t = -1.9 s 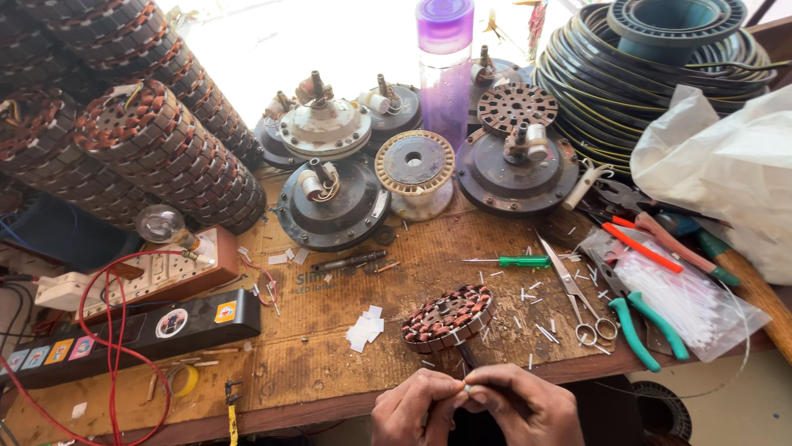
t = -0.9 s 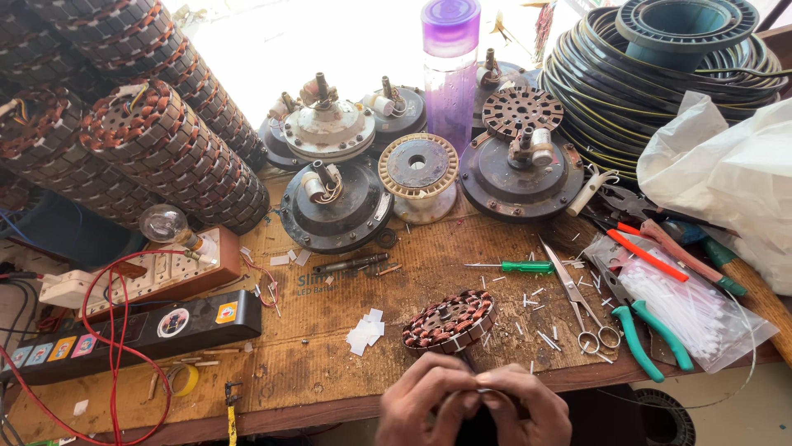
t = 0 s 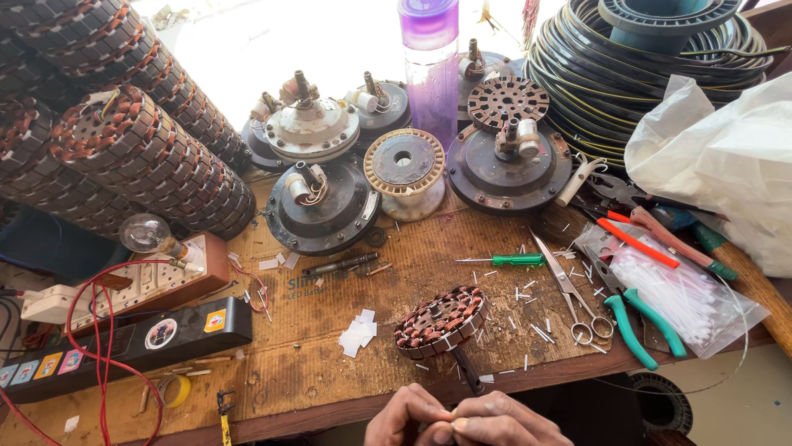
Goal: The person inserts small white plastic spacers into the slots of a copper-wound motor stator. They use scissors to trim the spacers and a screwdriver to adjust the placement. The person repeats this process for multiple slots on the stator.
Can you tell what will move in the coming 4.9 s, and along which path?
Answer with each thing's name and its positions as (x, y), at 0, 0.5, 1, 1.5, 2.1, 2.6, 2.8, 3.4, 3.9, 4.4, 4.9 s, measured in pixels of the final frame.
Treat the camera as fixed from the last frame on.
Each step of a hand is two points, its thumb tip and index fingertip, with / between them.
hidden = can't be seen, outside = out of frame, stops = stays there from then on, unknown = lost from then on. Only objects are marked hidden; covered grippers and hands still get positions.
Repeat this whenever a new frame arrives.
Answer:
copper-wound stator with shaft: (441, 322) (441, 322) (441, 322) (441, 322) (441, 322) (441, 322) (441, 322) (441, 322) (441, 322) (453, 318) (474, 313)
small white plastic spacer: (450, 424) (435, 406) (435, 405) (495, 385) hidden hidden hidden hidden (538, 401) (578, 391) (578, 379)
left hand: (447, 421)/(439, 417) (438, 402)/(423, 402) (431, 403)/(419, 395) (406, 398)/(417, 372) (458, 417)/(467, 408) (482, 422)/(471, 436) (504, 433)/(484, 411) (475, 424)/(468, 412) (419, 396)/(401, 335) (443, 347)/(440, 293) (478, 329)/(451, 257)
right hand: (455, 437)/(457, 420) (447, 409)/(448, 397) (439, 406)/(446, 392) (502, 389)/(504, 381) (501, 414)/(498, 403) (495, 410)/(499, 403) (503, 398)/(497, 390) (482, 409)/(475, 373) (549, 403)/(544, 398) (587, 397)/(582, 387) (578, 381)/(577, 365)

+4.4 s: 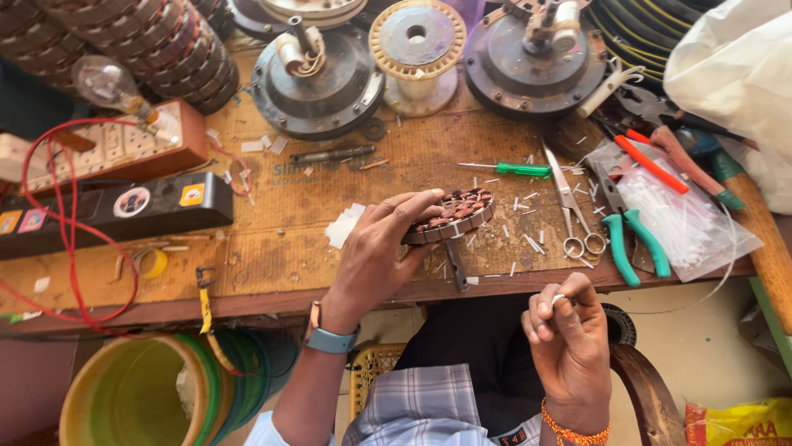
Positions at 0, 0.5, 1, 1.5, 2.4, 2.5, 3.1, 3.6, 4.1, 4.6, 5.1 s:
copper-wound stator with shaft: (448, 218) (472, 214) (460, 211) (463, 204) (468, 201) (468, 203) (473, 209) (478, 211) (475, 211) (464, 213) (461, 216)
small white plastic spacer: (558, 300) (562, 288) (484, 241) (471, 239) (500, 204) (492, 201) (493, 205) (499, 211) (493, 209) (480, 219) (478, 223)
left hand: (433, 248)/(439, 190) (471, 233)/(459, 150) (467, 231)/(460, 160) (466, 223)/(466, 157) (477, 217)/(484, 176) (477, 218)/(484, 177) (485, 223)/(492, 179) (490, 228)/(501, 184) (485, 229)/(500, 178) (465, 211)/(482, 179) (468, 226)/(471, 199)
right hand: (566, 306)/(562, 297) (562, 289)/(564, 276) (484, 236)/(492, 237) (472, 240)/(483, 236) (504, 204)/(516, 197) (495, 202)/(507, 194) (508, 212)/(506, 194) (515, 220)/(513, 203) (510, 219)/(508, 203) (495, 230)/(494, 212) (496, 235)/(495, 221)

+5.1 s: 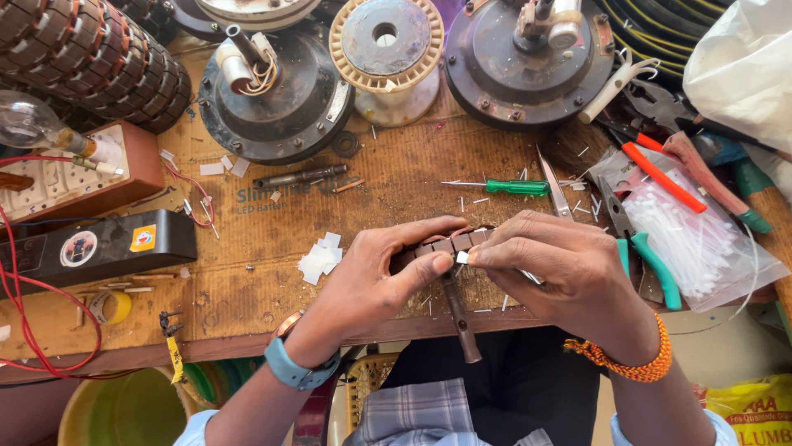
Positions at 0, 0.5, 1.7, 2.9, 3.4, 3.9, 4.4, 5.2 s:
copper-wound stator with shaft: (443, 249) (470, 243) (478, 238) (447, 289) (448, 283) (457, 292) (455, 286) (440, 276)
small white plastic spacer: (463, 258) (480, 255) hidden (458, 311) (463, 304) (468, 319) (459, 308) (452, 289)
left hand: (450, 263)/(456, 223) (470, 265)/(474, 224) (471, 260)/(471, 224) (464, 314)/(442, 265) (467, 308)/(440, 267) (473, 322)/(448, 278) (471, 329)/(454, 272) (461, 302)/(441, 258)
right hand: (484, 269)/(482, 256) (498, 270)/(494, 253) (505, 276)/(483, 246) (457, 314)/(468, 265) (461, 295)/(471, 259) (463, 315)/(476, 274) (473, 302)/(476, 262) (459, 296)/(454, 247)

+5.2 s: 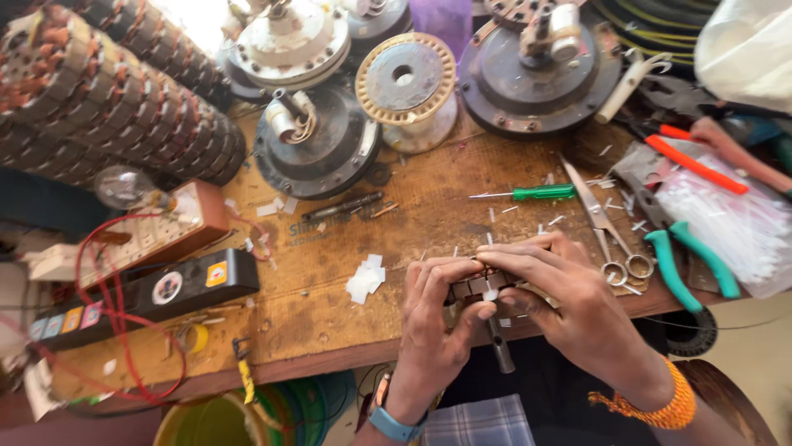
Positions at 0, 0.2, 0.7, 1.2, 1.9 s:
copper-wound stator with shaft: (478, 284) (495, 296) (481, 295) (471, 301) (485, 302)
small white plastic spacer: (490, 295) (512, 313) (492, 312) (485, 322) (496, 336)
left hand: (501, 307)/(477, 267) (514, 319)/(492, 279) (496, 316)/(471, 276) (492, 327)/(462, 287) (500, 344)/(472, 300)
right hand: (498, 302)/(487, 255) (513, 314)/(511, 270) (497, 315)/(495, 269) (488, 319)/(489, 277) (499, 334)/(511, 276)

